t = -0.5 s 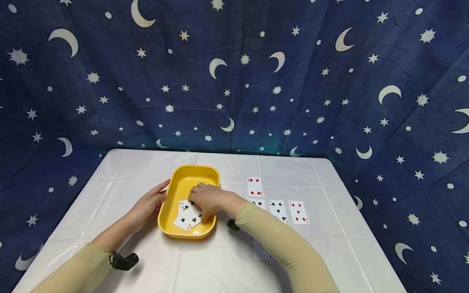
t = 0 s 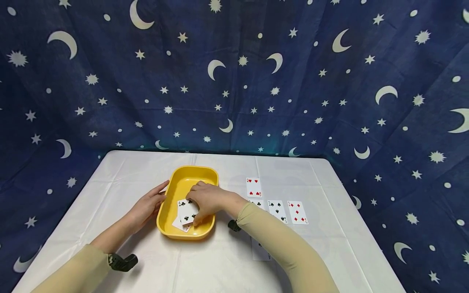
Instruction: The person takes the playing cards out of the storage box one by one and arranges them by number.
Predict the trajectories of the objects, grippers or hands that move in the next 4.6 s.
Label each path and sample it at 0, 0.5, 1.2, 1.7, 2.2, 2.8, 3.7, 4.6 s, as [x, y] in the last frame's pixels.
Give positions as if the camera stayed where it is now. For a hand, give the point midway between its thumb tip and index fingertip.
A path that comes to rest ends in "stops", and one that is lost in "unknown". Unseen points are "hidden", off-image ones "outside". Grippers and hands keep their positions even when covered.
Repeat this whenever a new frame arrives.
four of clubs playing card: [188, 212] [193, 198] [224, 178] [250, 175] [267, 176] [272, 184] stops
right hand: [190, 213] [195, 200] [226, 179] [253, 176] [269, 177] [275, 185] [275, 189] [273, 184]

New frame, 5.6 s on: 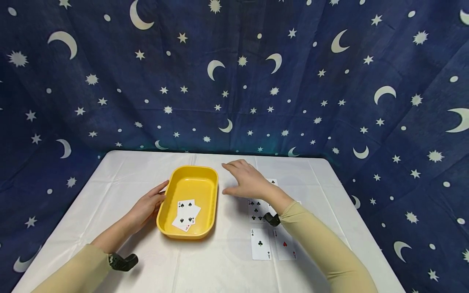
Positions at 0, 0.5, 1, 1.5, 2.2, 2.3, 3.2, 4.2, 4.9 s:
four of spades playing card: [186, 212] [186, 212] [186, 212] [186, 213] [187, 214] [187, 214] [187, 215] [189, 218] [196, 203]
right hand: [223, 178] [197, 200] [192, 214] [191, 217] [191, 217] [191, 217] [191, 218] [191, 207] [198, 191]

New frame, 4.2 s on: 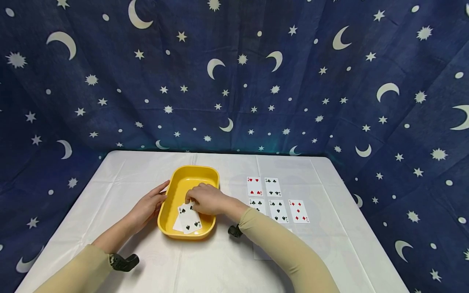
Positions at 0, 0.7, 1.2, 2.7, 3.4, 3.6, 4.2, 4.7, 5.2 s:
four of spades playing card: [190, 218] [197, 203] [225, 179] [295, 185] [292, 187] stops
right hand: [191, 206] [199, 191] [229, 167] [299, 176] [295, 181] [294, 181] [296, 176] [282, 167] [231, 174]

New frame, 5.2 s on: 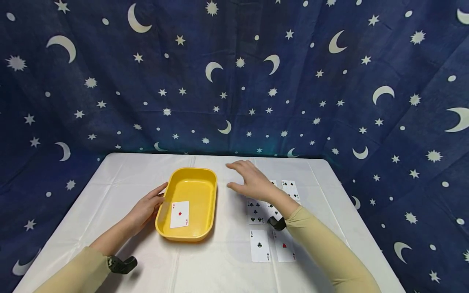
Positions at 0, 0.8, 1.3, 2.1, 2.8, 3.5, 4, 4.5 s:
ace of diamonds playing card: [180, 214] [180, 214] [180, 213] [180, 214] [181, 213] [199, 189] [234, 185] [282, 208]
right hand: [228, 175] [184, 212] [184, 216] [181, 217] [182, 214] [202, 190] [238, 186] [287, 209]

